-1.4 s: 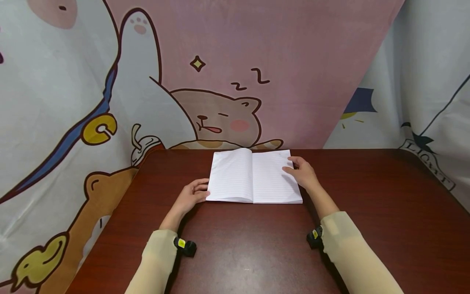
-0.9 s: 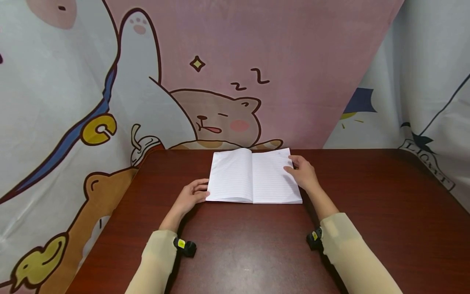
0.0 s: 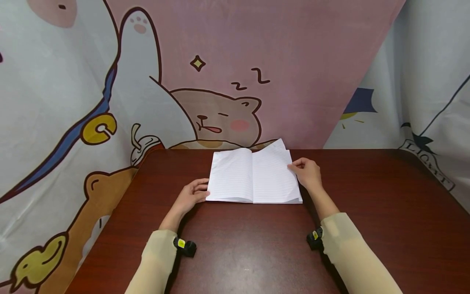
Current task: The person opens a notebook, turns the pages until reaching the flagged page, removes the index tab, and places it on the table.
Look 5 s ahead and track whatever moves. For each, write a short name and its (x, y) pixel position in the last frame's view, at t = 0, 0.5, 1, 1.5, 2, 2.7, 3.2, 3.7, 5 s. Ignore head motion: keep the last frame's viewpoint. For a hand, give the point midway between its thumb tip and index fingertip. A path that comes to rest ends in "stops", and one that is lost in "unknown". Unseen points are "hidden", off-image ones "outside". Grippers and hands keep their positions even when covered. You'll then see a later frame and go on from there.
right hand: (297, 166) (297, 165) (295, 163) (283, 163) (272, 169) (265, 157) (254, 168) (247, 182) (255, 176)

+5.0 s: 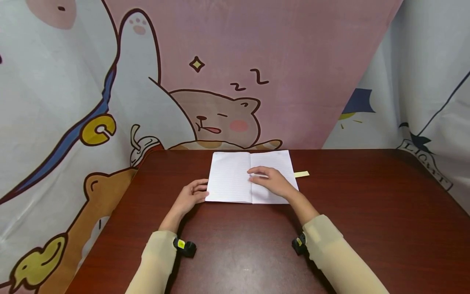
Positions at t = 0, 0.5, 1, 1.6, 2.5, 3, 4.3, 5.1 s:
right hand: (254, 176) (262, 172) (271, 167) (283, 161) (295, 167) (296, 165) (287, 165) (268, 175)

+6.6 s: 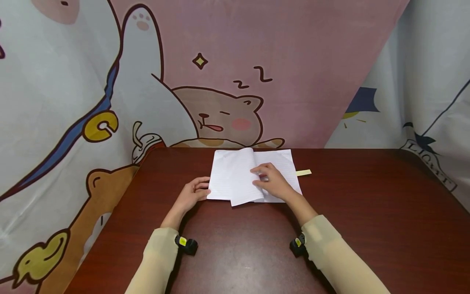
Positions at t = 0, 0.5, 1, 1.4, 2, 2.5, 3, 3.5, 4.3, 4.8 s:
right hand: (258, 177) (255, 177) (252, 178) (251, 179) (250, 180) (256, 174) (265, 168) (276, 163) (294, 163) (297, 169)

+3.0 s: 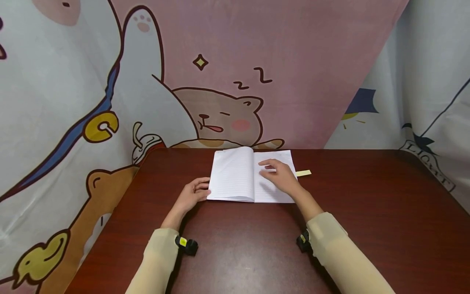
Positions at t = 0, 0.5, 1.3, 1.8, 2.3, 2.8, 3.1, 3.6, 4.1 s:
right hand: (265, 169) (276, 163) (294, 163) (296, 170) (296, 169) (299, 167) (300, 168) (296, 164) (284, 165)

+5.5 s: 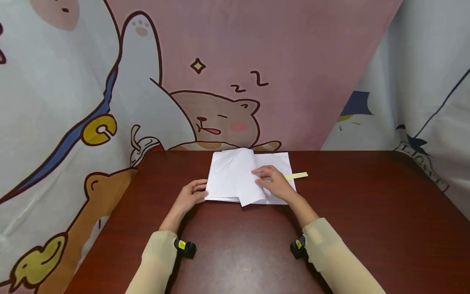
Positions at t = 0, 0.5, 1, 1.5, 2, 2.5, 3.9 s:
left hand: (213, 187) (210, 184) (227, 171) (248, 170) (257, 177) (251, 183) (249, 185)
right hand: (260, 178) (253, 179) (258, 177) (273, 172) (287, 167) (308, 163) (315, 173)

